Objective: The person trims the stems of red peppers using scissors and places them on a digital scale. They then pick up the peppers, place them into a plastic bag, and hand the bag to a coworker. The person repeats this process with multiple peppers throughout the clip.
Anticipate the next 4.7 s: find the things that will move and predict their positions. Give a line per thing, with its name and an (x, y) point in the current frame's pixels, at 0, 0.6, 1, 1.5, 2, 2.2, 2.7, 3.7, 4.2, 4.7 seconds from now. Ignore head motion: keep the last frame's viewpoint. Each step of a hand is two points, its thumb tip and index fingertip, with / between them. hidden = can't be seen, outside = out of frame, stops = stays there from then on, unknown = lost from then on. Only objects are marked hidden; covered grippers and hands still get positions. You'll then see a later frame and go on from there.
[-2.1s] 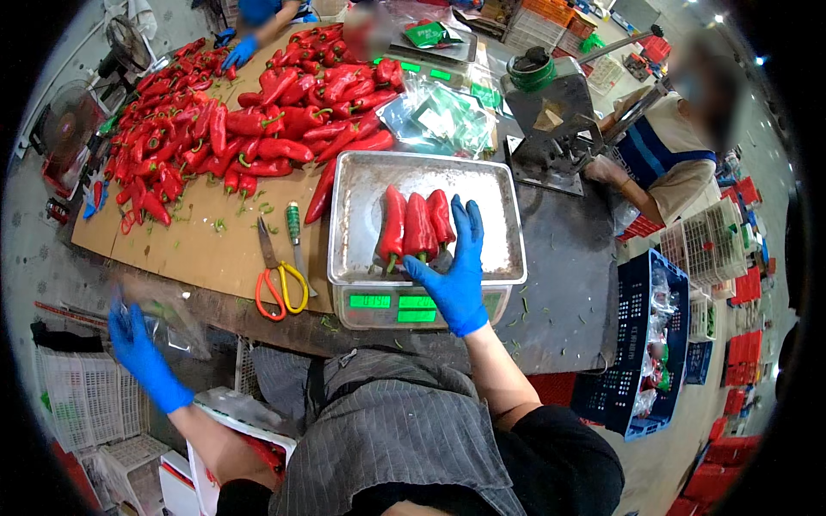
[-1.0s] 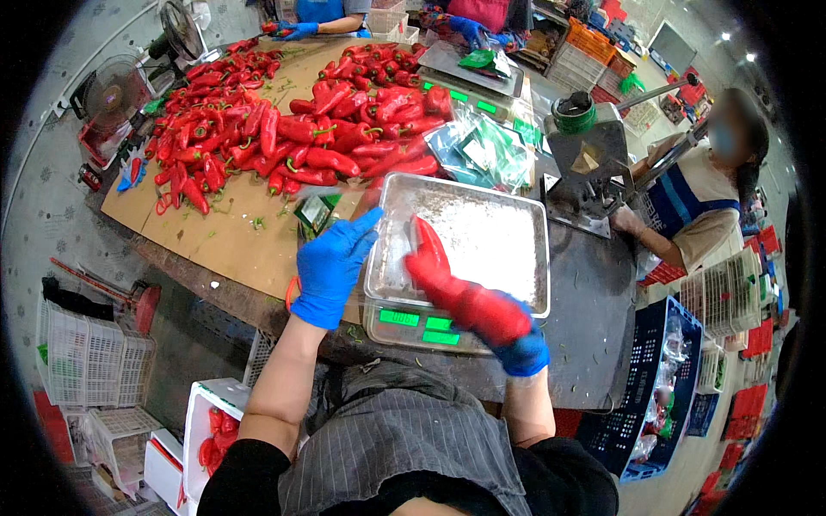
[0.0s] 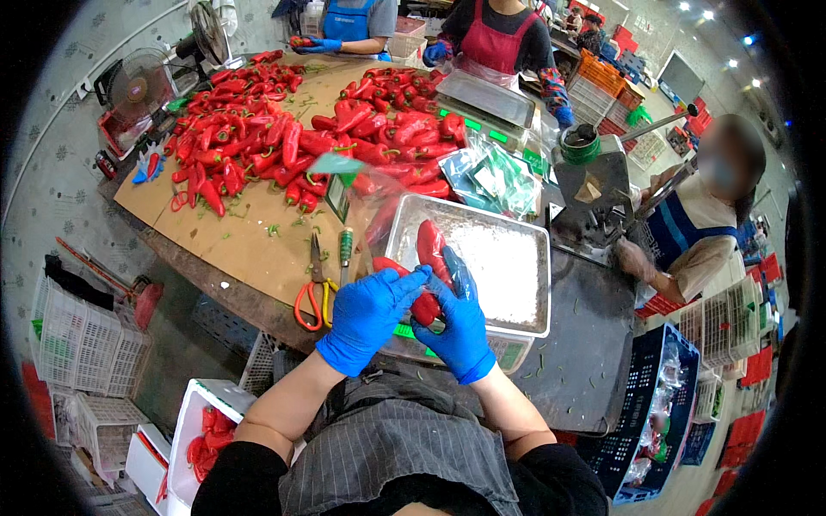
pair of red peppers: (421, 268) (375, 260) (323, 293) (299, 282) (268, 267) (307, 227) (346, 226) (447, 224) stops
curved red pepper: (439, 264) (439, 264) (439, 264) (439, 264) (435, 265) (476, 263) (538, 293) (509, 329) (519, 388) (527, 319)
clear plastic bag with green label: (368, 213) (349, 218) (327, 277) (257, 326) (252, 232) (303, 163) (477, 225) (453, 229) (462, 237) (459, 236)
left hand: (416, 306)/(432, 284) (432, 332)/(440, 320) (456, 386)/(468, 371) (200, 296)/(219, 277) (189, 157)/(209, 134) (258, 63)/(282, 53) (502, 281)/(516, 268) (471, 284)/(483, 286) (487, 319)/(496, 297) (492, 295)/(504, 273)
right hand: (415, 322)/(423, 273) (387, 313)/(383, 268) (332, 306)/(315, 269) (238, 338)/(227, 331) (438, 292)/(453, 260) (505, 282)/(481, 267) (558, 319)/(542, 299) (520, 354)/(529, 317) (539, 405)/(541, 360) (531, 355)/(549, 328)

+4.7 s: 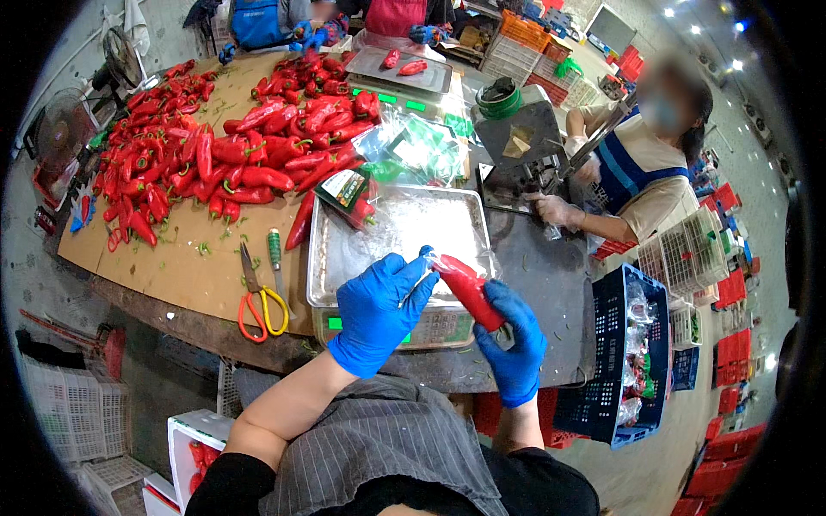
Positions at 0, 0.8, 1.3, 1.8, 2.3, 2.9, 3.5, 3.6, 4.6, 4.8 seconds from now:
pair of red peppers: (359, 210) (372, 229) (372, 237) (386, 250) (383, 257) (329, 213) hidden hidden hidden hidden
curved red pepper: (469, 290) (411, 237) (405, 206) (414, 223) (409, 233) (347, 187) hidden hidden hidden hidden
clear plastic bag with green label: (374, 219) (389, 238) (393, 240) (400, 245) (378, 199) (352, 146) hidden hidden hidden hidden
left hand: (422, 274)/(430, 249) (466, 344)/(487, 327) (466, 358)/(489, 336) (420, 340)/(418, 280) (377, 157)/(411, 151) (253, 220)/(227, 177) (221, 325)/(209, 316) (237, 319)/(222, 308) (248, 311)/(234, 302) (249, 310)/(235, 302)
right hand: (480, 327)/(492, 296) (438, 249)/(417, 249) (411, 216)/(403, 220) (441, 297)/(435, 273) (539, 280)/(557, 244) (405, 55)/(392, 57) (426, 76)/(433, 26) (423, 150)/(427, 92) (349, 275)/(340, 241) (355, 275)/(347, 241)

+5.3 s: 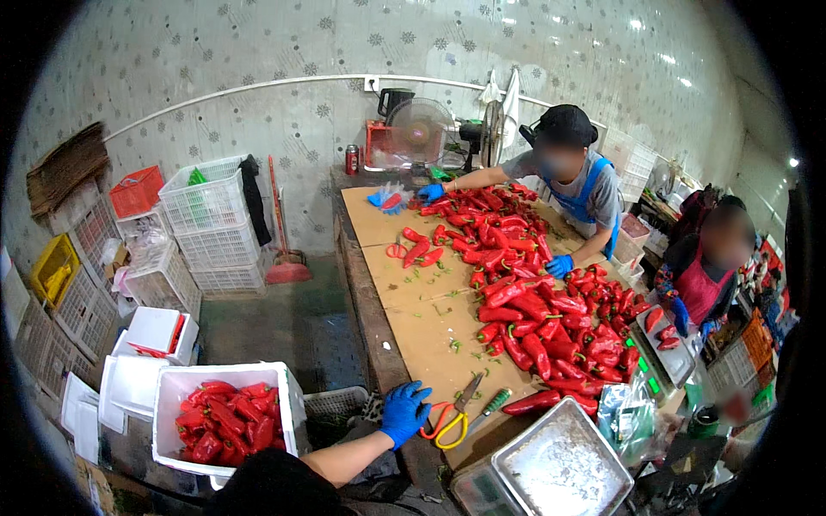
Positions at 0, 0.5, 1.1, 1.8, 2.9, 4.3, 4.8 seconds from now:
scissors with red and yellow handles: (454, 413) (454, 413) (451, 412) (542, 512) (512, 471) (496, 464) (489, 467)
tapered red pepper: (532, 402) (532, 402) (532, 402) (532, 402) (474, 391) (489, 437) (465, 449)
left hand: (428, 405)/(427, 391) (429, 410)/(430, 392) (445, 420)/(449, 390) (513, 427)/(522, 417) (454, 414)/(464, 372) (484, 455)/(492, 401) (451, 375)/(454, 353)
right hand: (553, 481)/(568, 462) outside (454, 509)/(455, 490) (502, 511)/(518, 495) (479, 491)/(516, 474) (467, 449)/(494, 434) (456, 458)/(488, 444)

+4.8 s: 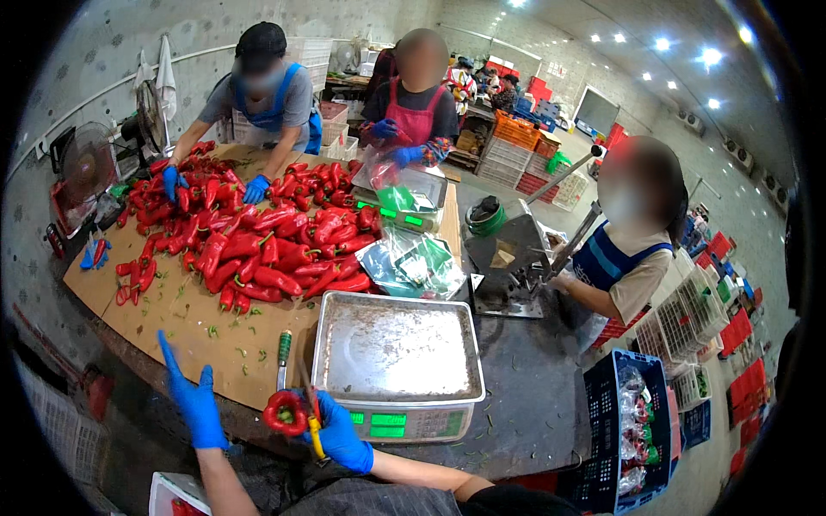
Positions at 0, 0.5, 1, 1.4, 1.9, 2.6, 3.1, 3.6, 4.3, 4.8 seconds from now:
scissors with red and yellow handles: (312, 410) (355, 369) (370, 377) (368, 378) (354, 392) (351, 394) (365, 403) (382, 405) (425, 365) (467, 372)
tapered red pepper: (285, 413) (307, 396) (311, 378) (323, 382) (321, 391) (324, 401) (317, 396) (327, 397) (402, 355) (403, 355)
large red pepper: (276, 280) (276, 280) (276, 280) (276, 280) (276, 280) (276, 280) (276, 280) (276, 280) (280, 284) (249, 295)
left hand: (210, 370)/(194, 351) (295, 430)/(288, 406) (275, 387)/(287, 374) (289, 393)/(301, 389) (287, 383)/(329, 380) (304, 392)/(330, 382) (338, 411)/(292, 370) (315, 389)/(288, 356) (274, 292)/(279, 267) (247, 300)/(237, 279)
right hand: (292, 423)/(300, 390) (314, 413)/(315, 367) (330, 406)/(343, 351) (331, 407)/(350, 354) (320, 419)/(339, 364) (325, 431)/(334, 374) (340, 435)/(345, 391) (360, 437)/(366, 393) (431, 391)/(437, 366) (470, 378)/(470, 363)

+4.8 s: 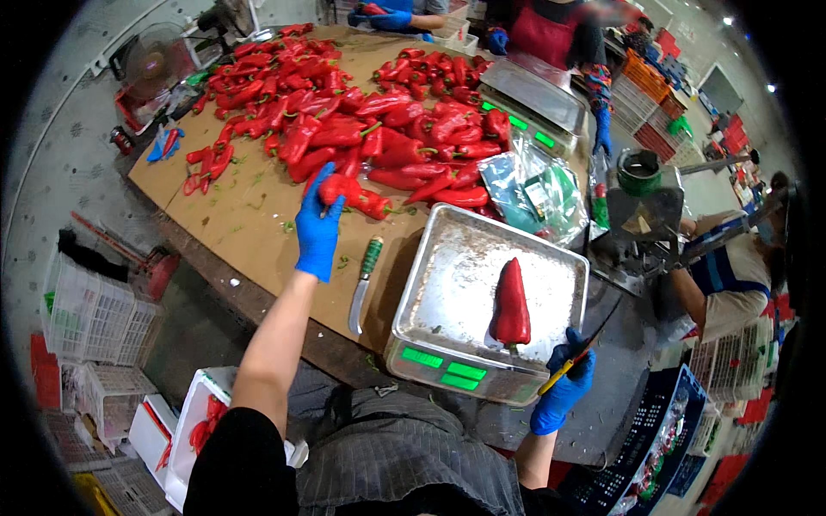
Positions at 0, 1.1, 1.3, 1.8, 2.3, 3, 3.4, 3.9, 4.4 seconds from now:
scissors with red and yellow handles: (574, 359) (360, 349) (353, 353) (348, 316) (330, 275) stops
large red pepper: (346, 192) (243, 321) (222, 321) (258, 304) (312, 318) (380, 330) (383, 322) (415, 337) (391, 329)
left hand: (343, 197)/(335, 171) (248, 327)/(226, 302) (234, 327)/(206, 304) (241, 316)/(248, 293) (291, 320)/(308, 292) (371, 361)/(353, 263) (356, 312)/(350, 263) (385, 319)/(411, 314) (371, 323)/(355, 288)
right hand: (566, 354)/(572, 337) (355, 373)/(364, 353) (348, 372)/(356, 357) (331, 328)/(334, 335) (342, 364)/(345, 298) (418, 370)/(398, 332) (395, 382)/(427, 318) (399, 377)/(436, 316) (407, 373)/(433, 324)

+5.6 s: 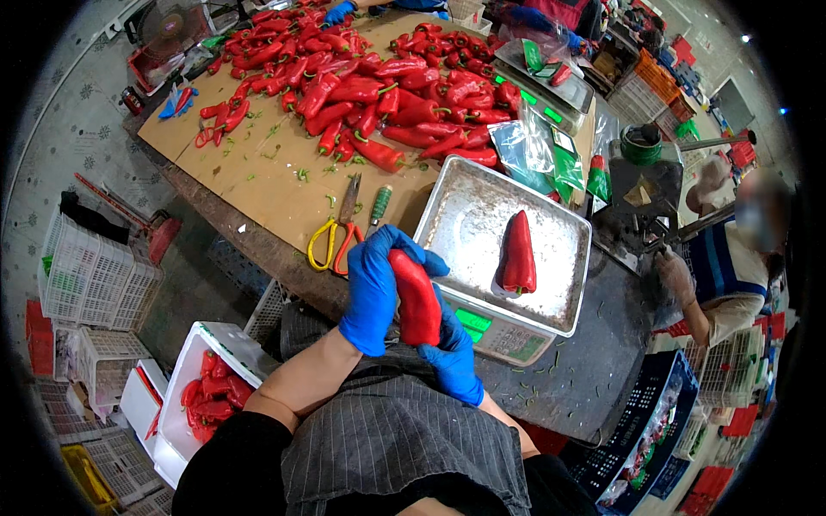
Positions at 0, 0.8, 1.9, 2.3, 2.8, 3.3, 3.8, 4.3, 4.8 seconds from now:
large red pepper: (414, 298) (518, 255) stops
clear plastic bag with green label: (527, 144) (527, 144) (527, 144) (531, 147) (549, 116) (518, 138) (453, 158) (443, 209) (432, 202)
left hand: (391, 229)/(414, 250) (333, 219)/(351, 215) (366, 243)/(371, 222) (370, 236)/(373, 218) (372, 241)/(373, 222) (385, 197)/(367, 167) (374, 206)/(379, 203) (402, 265)/(409, 261) (449, 331)/(442, 274)
right hand: (421, 348)/(431, 293) (575, 300)/(586, 285) (602, 293)/(610, 280) (535, 169)/(546, 161) (558, 130)/(557, 129) (584, 138)/(564, 131) (512, 173)/(499, 144) (419, 319)/(422, 283) (441, 306)/(443, 304)

